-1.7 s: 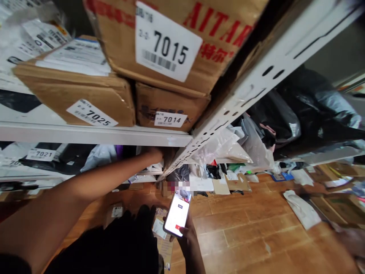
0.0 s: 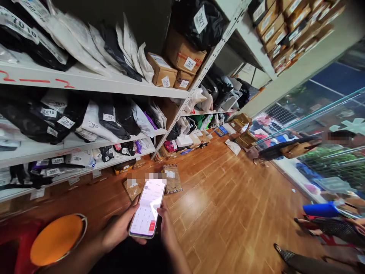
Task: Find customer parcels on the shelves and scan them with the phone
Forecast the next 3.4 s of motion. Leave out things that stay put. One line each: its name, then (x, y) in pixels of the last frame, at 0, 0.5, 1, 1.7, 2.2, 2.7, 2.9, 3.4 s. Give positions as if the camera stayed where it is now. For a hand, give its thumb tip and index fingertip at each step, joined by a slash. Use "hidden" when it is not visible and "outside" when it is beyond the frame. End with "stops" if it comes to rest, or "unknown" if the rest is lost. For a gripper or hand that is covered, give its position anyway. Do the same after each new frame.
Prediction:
smartphone: (148, 208) (227, 246) (240, 263) (218, 266) (206, 263) (205, 259) (206, 259) (211, 263)
left hand: (142, 204)/(140, 194) (229, 256)/(206, 223) outside/(215, 238) outside/(197, 234) outside/(188, 231) outside/(174, 233) outside/(175, 234) outside/(180, 236)
right hand: (157, 208)/(151, 196) (243, 262)/(226, 236) outside/(240, 253) outside/(218, 255) outside/(209, 254) (219, 268)/(210, 254) (220, 270)/(211, 255) outside/(217, 255)

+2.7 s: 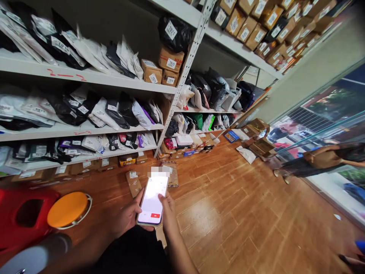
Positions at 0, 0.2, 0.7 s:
left hand: (141, 210)/(140, 186) (142, 210)/(141, 187) (147, 220)/(145, 190)
right hand: (156, 196)/(156, 192) (156, 196)/(157, 193) (164, 214)/(160, 192)

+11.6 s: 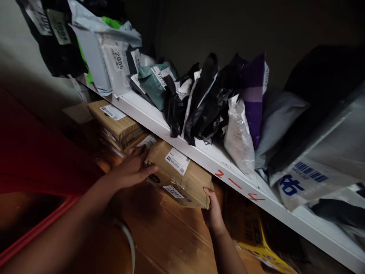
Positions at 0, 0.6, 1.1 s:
left hand: (157, 162)/(157, 153) (150, 181)/(151, 147) (152, 177)/(150, 149)

